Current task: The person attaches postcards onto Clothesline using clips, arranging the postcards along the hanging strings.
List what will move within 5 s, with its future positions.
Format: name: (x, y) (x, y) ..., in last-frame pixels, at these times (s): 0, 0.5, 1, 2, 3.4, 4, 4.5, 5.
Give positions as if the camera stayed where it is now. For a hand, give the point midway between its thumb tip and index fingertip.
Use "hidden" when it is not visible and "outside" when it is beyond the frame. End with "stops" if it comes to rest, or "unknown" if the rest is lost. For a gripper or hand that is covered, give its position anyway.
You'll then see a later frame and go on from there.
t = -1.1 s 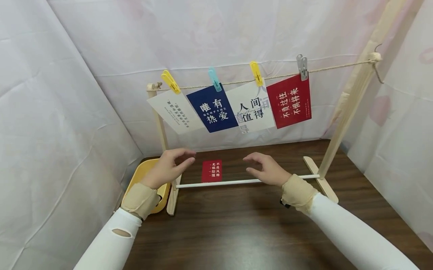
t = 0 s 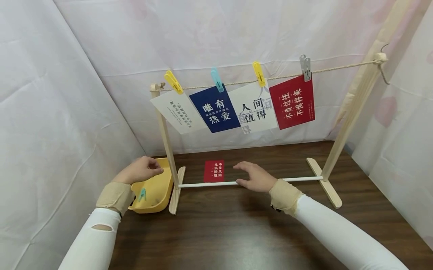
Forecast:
red postcard reading 不畏风雨 无惧险阻: (214, 171) (214, 171) (214, 171) (214, 171) (214, 170) (216, 169) (226, 168) (239, 166)
light blue clothespin: (143, 195) (143, 195) hidden hidden hidden hidden hidden (162, 181)
left hand: (159, 174) (150, 178) (147, 182) (149, 188) (154, 191) (154, 188) (152, 187) (153, 184)
right hand: (234, 176) (230, 178) (227, 180) (222, 179) (213, 183) (217, 181) (233, 177) (249, 177)

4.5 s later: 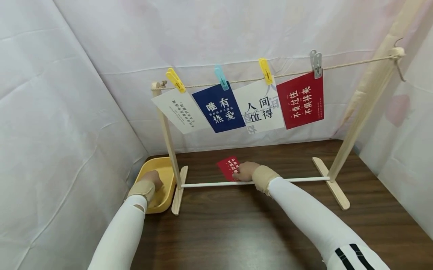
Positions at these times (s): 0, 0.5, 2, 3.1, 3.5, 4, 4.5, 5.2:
red postcard reading 不畏风雨 无惧险阻: (230, 169) (243, 166) (257, 165) (258, 164) stops
light blue clothespin: hidden (165, 182) (159, 174) (152, 160) stops
left hand: (154, 187) (156, 184) (152, 178) (148, 163) stops
right hand: (237, 177) (253, 177) (262, 172) (265, 167) (263, 158) (260, 155) (261, 157) (264, 160)

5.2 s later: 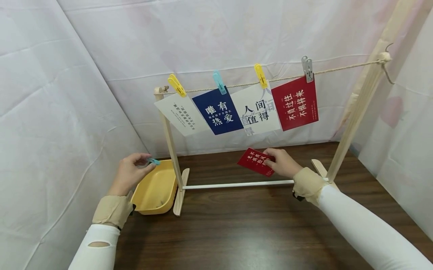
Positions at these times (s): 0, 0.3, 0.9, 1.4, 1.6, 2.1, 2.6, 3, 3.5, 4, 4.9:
red postcard reading 不畏风雨 无惧险阻: (256, 162) (259, 160) (265, 157) (269, 157) (272, 157) (277, 156) (284, 155) (290, 153) (299, 149) (306, 145) (322, 135)
light blue clothespin: (154, 161) (157, 162) (163, 161) (178, 158) (183, 157) (192, 152) (202, 147) (215, 144) (231, 142) (247, 137) (278, 118)
left hand: (150, 162) (151, 163) (160, 163) (174, 159) (179, 158) (188, 153) (199, 147) (211, 143) (229, 142) (247, 137) (278, 118)
right hand: (263, 161) (266, 160) (273, 157) (277, 158) (280, 157) (287, 157) (294, 156) (301, 154) (309, 150) (316, 147) (336, 135)

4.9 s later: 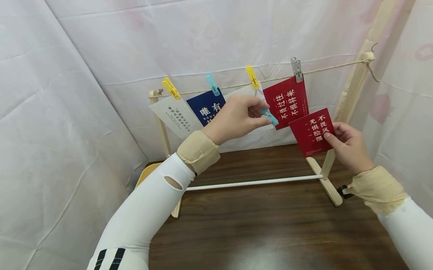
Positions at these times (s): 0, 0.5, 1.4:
red postcard reading 不畏风雨 无惧险阻: (313, 133) (320, 128) (327, 117)
light blue clothespin: (270, 117) (283, 107) (313, 82)
left hand: (270, 117) (285, 107) (316, 81)
right hand: (326, 132) (335, 126) (342, 116)

